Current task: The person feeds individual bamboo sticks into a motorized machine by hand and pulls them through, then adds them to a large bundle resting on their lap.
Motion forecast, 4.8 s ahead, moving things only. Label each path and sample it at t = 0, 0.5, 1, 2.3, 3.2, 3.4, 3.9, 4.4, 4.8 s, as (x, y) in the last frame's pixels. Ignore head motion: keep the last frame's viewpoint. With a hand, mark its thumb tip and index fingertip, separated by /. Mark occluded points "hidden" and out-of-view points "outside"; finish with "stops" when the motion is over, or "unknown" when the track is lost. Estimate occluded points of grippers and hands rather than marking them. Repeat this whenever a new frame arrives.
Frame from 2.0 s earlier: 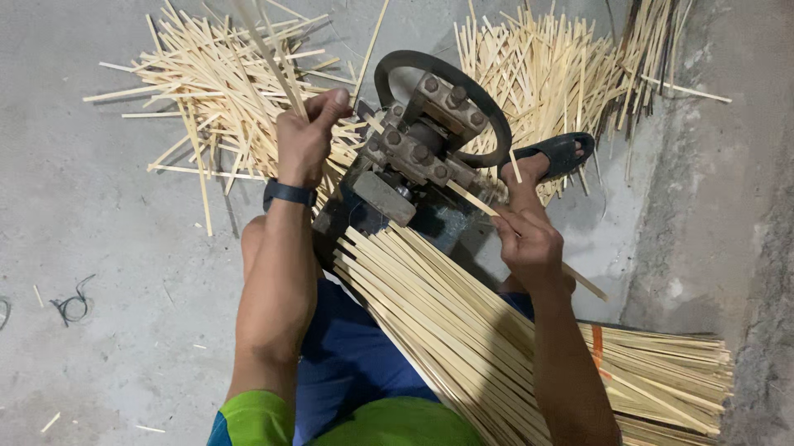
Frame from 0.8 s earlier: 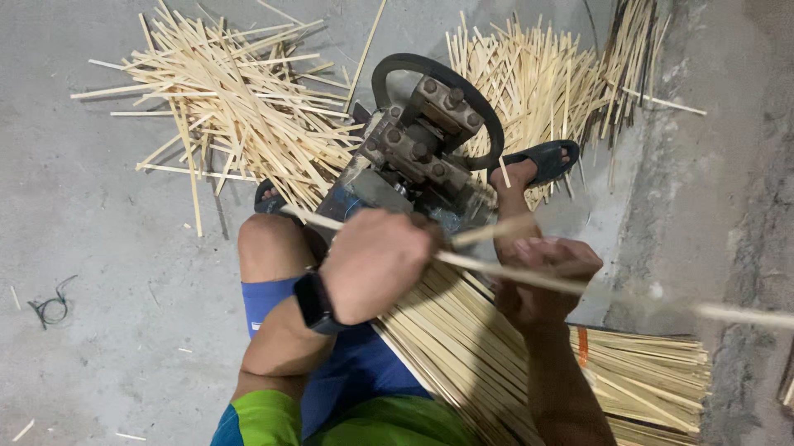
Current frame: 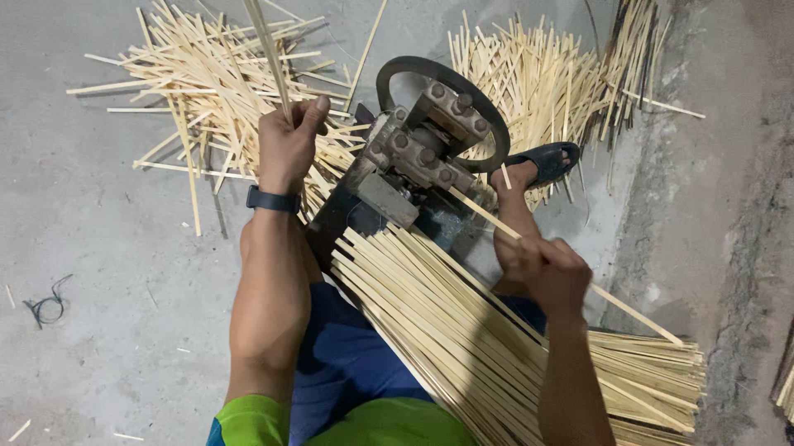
handful of bamboo sticks: (278, 81) (325, 85) (279, 79) (315, 87) (236, 69) (261, 83) (274, 77) (525, 289) (284, 73)
bamboo stick: (564, 266) (363, 121) hidden hidden hidden hidden hidden hidden hidden
bamboo stick: hidden hidden hidden (501, 300) (540, 259) (460, 198) (322, 82) hidden hidden
bamboo stick: hidden hidden hidden hidden hidden hidden hidden (565, 242) (557, 262)
left hand: (324, 98)/(324, 114) (364, 92)/(365, 91) (299, 71)/(321, 90) (355, 94)/(361, 107) (260, 58)/(290, 86) (294, 74)/(314, 78) (317, 66)/(325, 58) (442, 263)/(438, 266) (333, 99)/(331, 95)
right hand: (523, 240)/(526, 243) (495, 258)/(496, 253) (527, 272)/(526, 260) (494, 244)/(494, 239) (509, 237)/(513, 238) (499, 225)/(498, 221) (493, 275)/(485, 275) (493, 254)/(501, 240) (510, 231)/(516, 228)

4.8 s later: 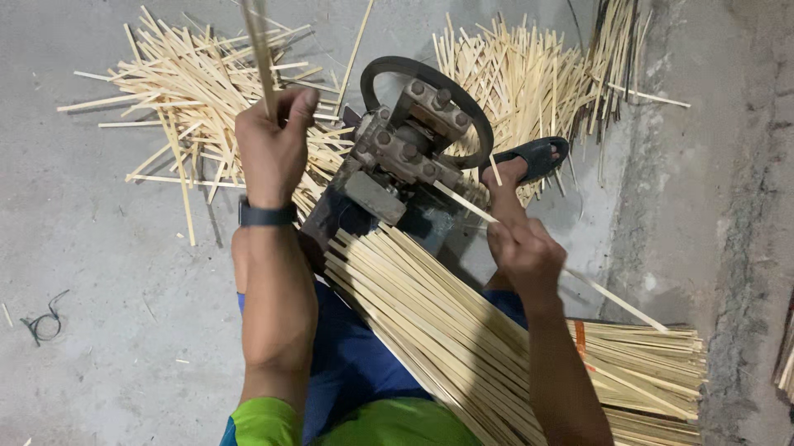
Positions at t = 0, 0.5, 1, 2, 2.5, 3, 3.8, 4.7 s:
handful of bamboo sticks: (267, 81) (297, 82) (221, 77) (278, 89) (206, 83) (193, 86) (241, 89) (266, 93)
bamboo stick: (546, 254) (312, 82) hidden hidden hidden hidden hidden hidden
bamboo stick: hidden hidden hidden (361, 133) (255, 94) hidden hidden hidden
bamboo stick: hidden hidden hidden (502, 290) (516, 272) (530, 253) (290, 92) hidden
left hand: (317, 104)/(315, 100) (332, 83)/(342, 95) (230, 65)/(271, 87) (324, 90)/(330, 99) (236, 66)/(260, 64) (233, 73)/(224, 74) (281, 73)/(293, 83) (315, 94)/(310, 100)
right hand: (499, 226)/(504, 223) (473, 254)/(468, 248) (476, 282)/(477, 280) (480, 228)/(482, 222) (507, 278)/(508, 268) (505, 242)/(510, 232) (471, 299)/(472, 289) (479, 224)/(484, 211)

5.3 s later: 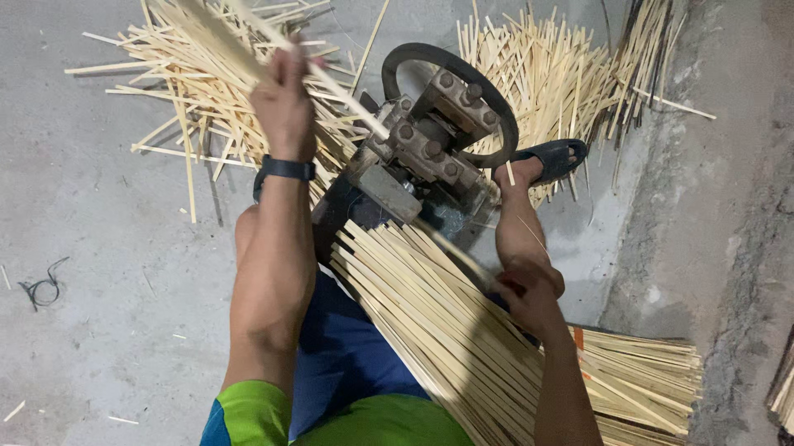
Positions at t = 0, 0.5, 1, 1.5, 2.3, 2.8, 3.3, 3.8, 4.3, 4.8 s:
handful of bamboo sticks: (248, 68) (208, 62) (286, 67) (242, 56) (228, 49) (262, 58) (308, 69) (260, 47) (532, 241) (288, 62)
bamboo stick: (502, 287) (539, 254) (326, 67) (288, 70) hidden hidden hidden hidden hidden hidden
bamboo stick: hidden hidden hidden hidden hidden (547, 257) (386, 117) hidden hidden hidden
left hand: (292, 47)/(306, 58) (251, 48)/(264, 65) (324, 53)/(334, 70) (264, 42)/(297, 53) (268, 39)/(270, 75) (308, 53)/(316, 68) (352, 72)/(356, 73) (317, 61)/(332, 63) (455, 230)/(460, 228) (344, 75)/(337, 72)
right hand: (493, 286)/(497, 281) (515, 241)/(520, 237) (484, 273)/(481, 265) (475, 293)/(474, 289) (490, 291)/(484, 284) (528, 246)/(531, 241) (503, 244)/(503, 232) (503, 274)/(507, 257) (525, 249)/(529, 237) (497, 213)/(498, 207)

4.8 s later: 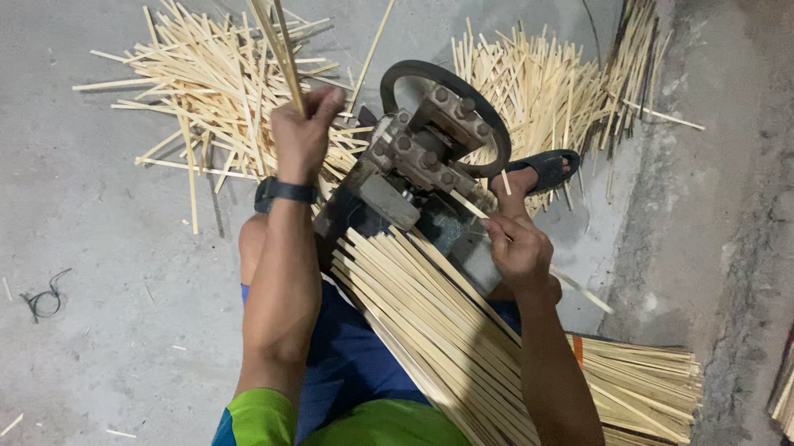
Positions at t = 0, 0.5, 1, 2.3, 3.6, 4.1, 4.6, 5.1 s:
handful of bamboo sticks: (292, 81) (301, 82) (248, 78) (282, 81) (241, 68) (239, 67) (184, 68) (289, 87)
bamboo stick: (527, 248) (334, 85) (294, 91) hidden hidden hidden hidden hidden
bamboo stick: hidden hidden (483, 294) (320, 77) hidden hidden hidden hidden
bamboo stick: hidden hidden hidden hidden (495, 287) (493, 291) (534, 271) (540, 245)
left hand: (344, 92)/(337, 90) (338, 77)/(347, 79) (273, 61)/(298, 56) (322, 70)/(331, 82) (271, 63)/(274, 66) (258, 67)/(267, 57) (196, 60)/(216, 80) (332, 82)/(324, 96)
right hand: (491, 222)/(491, 216) (479, 294)/(479, 289) (481, 294)/(473, 286) (482, 302)/(480, 295) (494, 287)/(495, 284) (491, 291)/(488, 290) (537, 273)/(541, 267) (506, 226)/(505, 222)

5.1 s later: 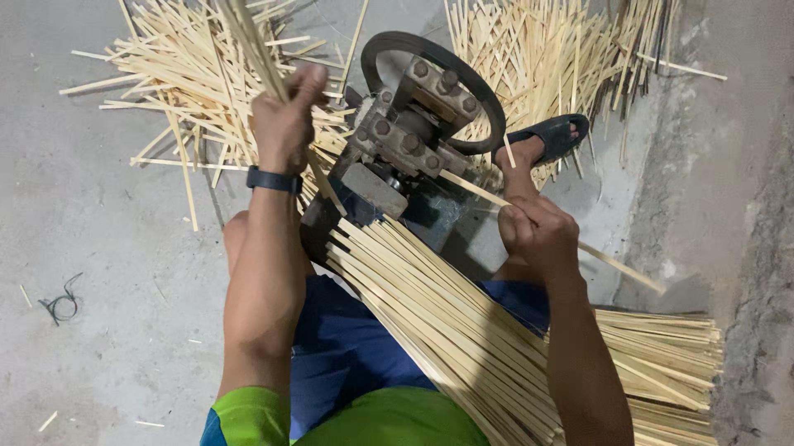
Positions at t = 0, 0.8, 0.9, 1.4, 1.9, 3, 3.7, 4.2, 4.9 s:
handful of bamboo sticks: (269, 77) (272, 70) (260, 64) (533, 251) (244, 82) (223, 86) (301, 86) (347, 107) (253, 67)
bamboo stick: (548, 229) (313, 73) (301, 81) hidden hidden hidden hidden hidden hidden
bamboo stick: hidden hidden hidden (582, 214) (555, 246) hidden hidden hidden hidden
bamboo stick: hidden hidden hidden hidden hidden (513, 262) (380, 128) hidden hidden
left hand: (314, 69)/(309, 83) (303, 59)/(315, 51) (279, 50)/(297, 36) (470, 241)/(458, 243) (283, 66)/(295, 84) (238, 56)/(272, 83) (344, 87)/(345, 86) (328, 123)/(350, 112) (296, 67)/(299, 72)
right hand: (512, 210)/(510, 206) (493, 239)/(493, 233) (485, 252)/(484, 244) (500, 242)/(512, 225) (500, 207)/(504, 204) (517, 263)/(516, 256) (497, 224)/(509, 208) (501, 236)/(517, 216) (536, 225)/(540, 230)

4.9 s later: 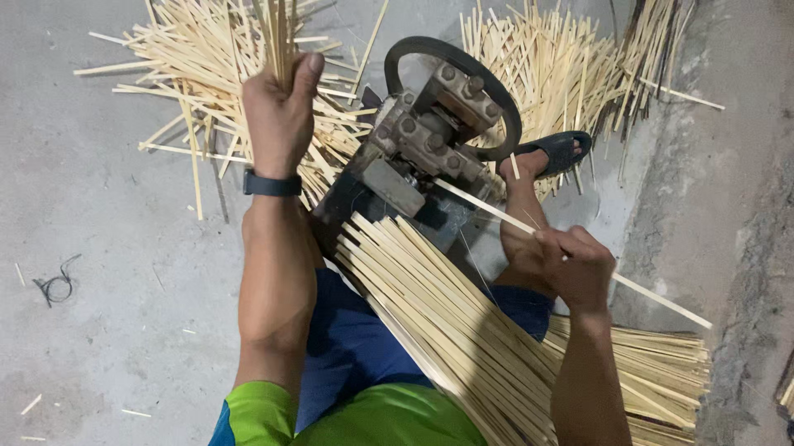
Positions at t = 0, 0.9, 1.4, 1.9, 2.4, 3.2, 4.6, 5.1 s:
large bundle of bamboo sticks: (453, 322) (453, 322) (453, 322) (453, 322) (453, 322) (473, 328) (453, 300) (453, 300)
handful of bamboo sticks: (279, 56) (297, 61) (221, 79) (179, 181) (612, 164) hidden hidden hidden
bamboo stick: (573, 254) (353, 74) (298, 100) hidden hidden hidden hidden hidden
left hand: (322, 59)/(324, 64) (330, 46)/(340, 54) (241, 55)/(256, 82) (258, 205)/(283, 224) (596, 239)/(571, 195) (409, 289)/(408, 295) (340, 207)/(337, 211) (345, 73)/(344, 81)
right hand: (542, 233)/(546, 238) (444, 309)/(472, 252) (419, 343)/(416, 290) (424, 353)/(422, 300) (418, 343)/(413, 302) (423, 360)/(444, 297) (503, 238)/(503, 227) (475, 203)/(477, 194)

